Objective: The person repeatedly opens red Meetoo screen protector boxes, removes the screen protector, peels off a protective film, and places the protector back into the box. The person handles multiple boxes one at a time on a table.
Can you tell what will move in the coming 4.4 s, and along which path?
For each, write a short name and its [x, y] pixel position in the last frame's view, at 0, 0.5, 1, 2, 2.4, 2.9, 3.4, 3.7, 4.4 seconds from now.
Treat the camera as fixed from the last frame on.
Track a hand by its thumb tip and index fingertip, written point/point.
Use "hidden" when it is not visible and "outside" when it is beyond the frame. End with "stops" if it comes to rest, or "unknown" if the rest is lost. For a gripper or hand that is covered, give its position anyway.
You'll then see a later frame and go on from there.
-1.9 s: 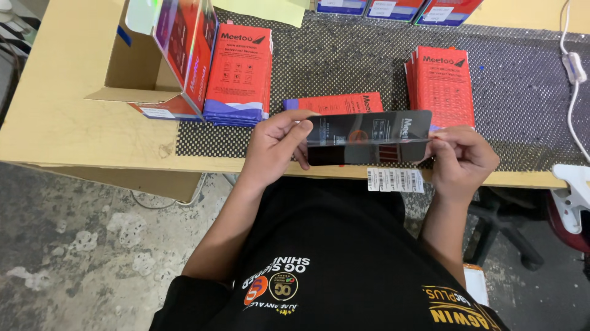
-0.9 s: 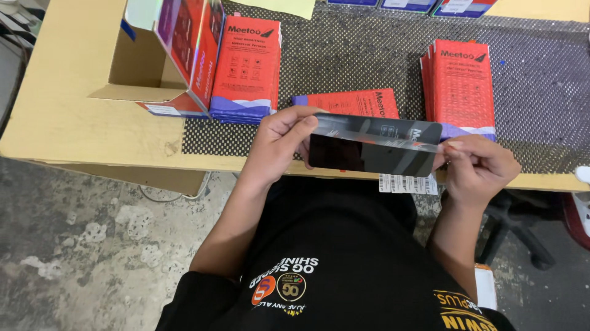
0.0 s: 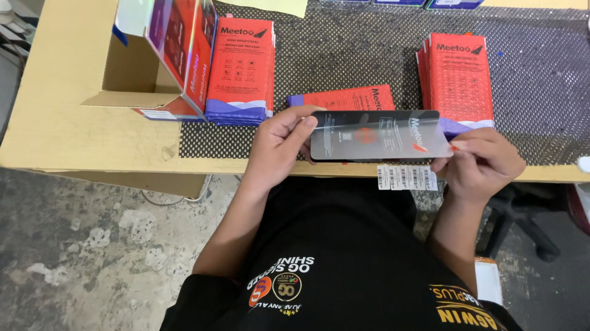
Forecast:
phone screen panel with flex cable: [374, 136] [374, 140] [375, 142] [364, 124] [368, 126] [360, 114] [357, 112] [357, 109] [317, 75]
left hand: [313, 121]/[322, 110] [315, 121]/[327, 112] [317, 122]/[327, 115] [303, 115]/[311, 105] [306, 118]/[312, 107] [294, 114]/[302, 100] [291, 112]/[301, 98] [292, 112]/[300, 96] [316, 151]/[298, 130]
right hand: [456, 138]/[455, 145] [457, 156]/[457, 155] [459, 163]/[458, 160] [382, 221]/[384, 138] [334, 223]/[338, 134] [402, 203]/[423, 120] [439, 192]/[474, 117] [454, 195]/[490, 115] [343, 163]/[346, 121]

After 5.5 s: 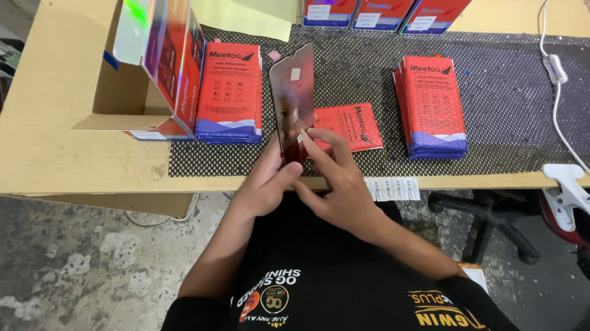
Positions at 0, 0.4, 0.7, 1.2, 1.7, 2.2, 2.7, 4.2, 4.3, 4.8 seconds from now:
phone screen panel with flex cable: [293, 106] [283, 104] [283, 108] [291, 113] [291, 114] [296, 116] [300, 117] [319, 131] stops
small white barcode sticker: [414, 188] [414, 188] [414, 188] [414, 188] [416, 188] [416, 189] [426, 192] [316, 141] stops
left hand: [298, 161]/[305, 123] [290, 170]/[294, 129] [296, 176]/[297, 129] [294, 171]/[298, 137] [291, 177]/[299, 139] [291, 179]/[301, 136] [294, 176]/[308, 136] [299, 184]/[320, 149] [297, 185]/[319, 151] [304, 184]/[326, 148]
right hand: [290, 179]/[300, 132] [305, 191]/[299, 168] [380, 189]/[370, 187] [436, 188]/[439, 208] [420, 194]/[416, 197] [420, 191]/[415, 194] [433, 196]/[434, 210] [316, 142]/[334, 142] stops

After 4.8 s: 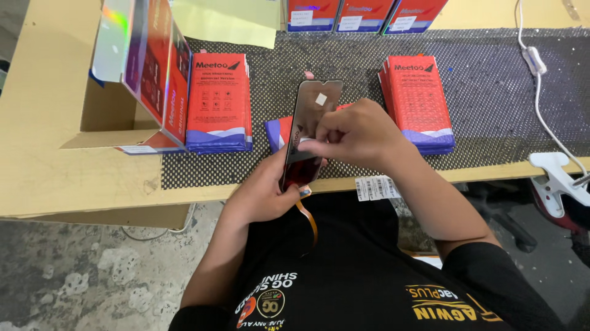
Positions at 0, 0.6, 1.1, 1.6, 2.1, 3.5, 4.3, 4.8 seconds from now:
phone screen panel with flex cable: [310, 134] [306, 129] [310, 136] [310, 135] [306, 120] [305, 120] [410, 146] [434, 140]
red Meetoo bubble pouch: [281, 132] [281, 132] [281, 132] [281, 132] [281, 132] [281, 132] [316, 137] [316, 160]
left hand: [298, 184]/[317, 148] [302, 189]/[318, 148] [304, 201]/[310, 154] [303, 201]/[314, 148] [289, 167]/[304, 141] [301, 175]/[312, 135] [344, 198]/[337, 130] [318, 192]/[299, 160]
right hand: [307, 144]/[324, 143] [316, 133]/[342, 136] [311, 149]/[340, 141] [324, 145]/[345, 143] [326, 229]/[326, 219] [316, 222]/[307, 165] [398, 171]/[396, 178] [421, 161]/[420, 165]

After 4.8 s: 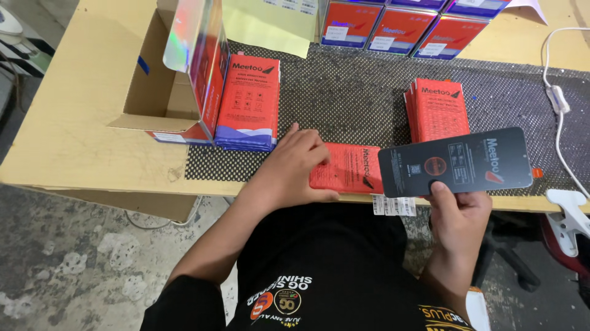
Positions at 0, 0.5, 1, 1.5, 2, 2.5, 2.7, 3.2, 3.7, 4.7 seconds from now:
phone screen panel with flex cable: [454, 163] [458, 162] [476, 166] [471, 165] [429, 165] [422, 171] [426, 174] hidden hidden hidden
red Meetoo bubble pouch: [337, 167] [338, 167] [339, 164] [341, 165] [351, 164] [351, 165] [354, 167] [388, 157] [454, 118] [450, 119]
left hand: [336, 199]/[321, 166] [335, 200]/[340, 137] [335, 198]/[340, 133] [338, 197]/[342, 133] [337, 199]/[348, 141] [339, 196]/[348, 144] [342, 196]/[353, 145] [387, 201]/[371, 148] [434, 189]/[445, 131] [437, 167]/[453, 139]
right hand: [439, 182]/[437, 185] [443, 181]/[440, 180] [458, 184]/[465, 174] [454, 182]/[460, 172] [412, 182]/[408, 172] [438, 195]/[443, 174] [411, 203]/[414, 194] [372, 223]/[401, 172] [462, 166]/[489, 143] [464, 149]/[482, 134]

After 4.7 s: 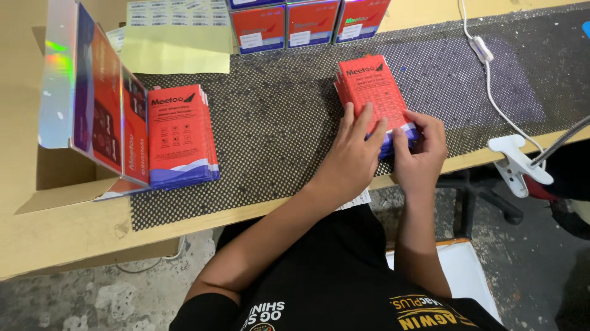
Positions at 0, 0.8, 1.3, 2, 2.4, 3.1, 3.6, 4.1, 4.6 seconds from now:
red Meetoo bubble pouch: [376, 101] [338, 124] stops
red Meetoo bubble pouch: [179, 135] [179, 135] [177, 141] [235, 154] [289, 166] [287, 172] [291, 181] [292, 183] [286, 182]
left hand: [378, 151]/[385, 121] [229, 189]/[223, 161] [202, 199]/[188, 175] [208, 197]/[207, 201] [252, 190]/[239, 155] [271, 207]/[245, 155] [274, 210]/[252, 159] [273, 210]/[255, 162] [272, 208]/[249, 159]
right hand: [396, 128]/[408, 110] [410, 131]/[416, 120] [408, 134]/[414, 121] [366, 197]/[355, 179] [346, 171]/[363, 163] [343, 167]/[345, 159] [334, 192]/[334, 185] [330, 194]/[333, 194] [362, 190]/[365, 195]

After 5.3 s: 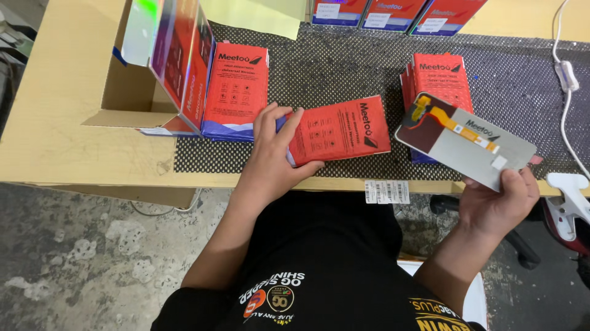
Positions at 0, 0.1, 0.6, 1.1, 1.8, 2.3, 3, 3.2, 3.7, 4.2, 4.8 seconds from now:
red Meetoo bubble pouch: [334, 131] [332, 134] [301, 136] stops
phone screen panel with flex cable: [466, 143] [467, 144] [388, 189] [386, 162] [344, 69] [358, 81] [359, 88] [360, 87] [360, 86] [359, 85] [350, 78]
left hand: [322, 165]/[302, 110] [322, 166]/[302, 110] [323, 188]/[360, 187] [347, 193]/[380, 176] [333, 156]/[342, 78] [343, 168]/[346, 90] [340, 173]/[342, 95] [350, 174]/[352, 87] [348, 167]/[348, 88] [345, 154]/[347, 92] [345, 139]/[353, 93]
right hand: [509, 174]/[517, 153] [511, 174]/[504, 160] [447, 167]/[454, 181] [433, 122]/[436, 148] [385, 146]/[372, 150] [352, 161]/[374, 175] [350, 165]/[370, 173] [349, 166]/[370, 174] [351, 164]/[371, 176] [349, 171]/[371, 175] [346, 173]/[346, 170]

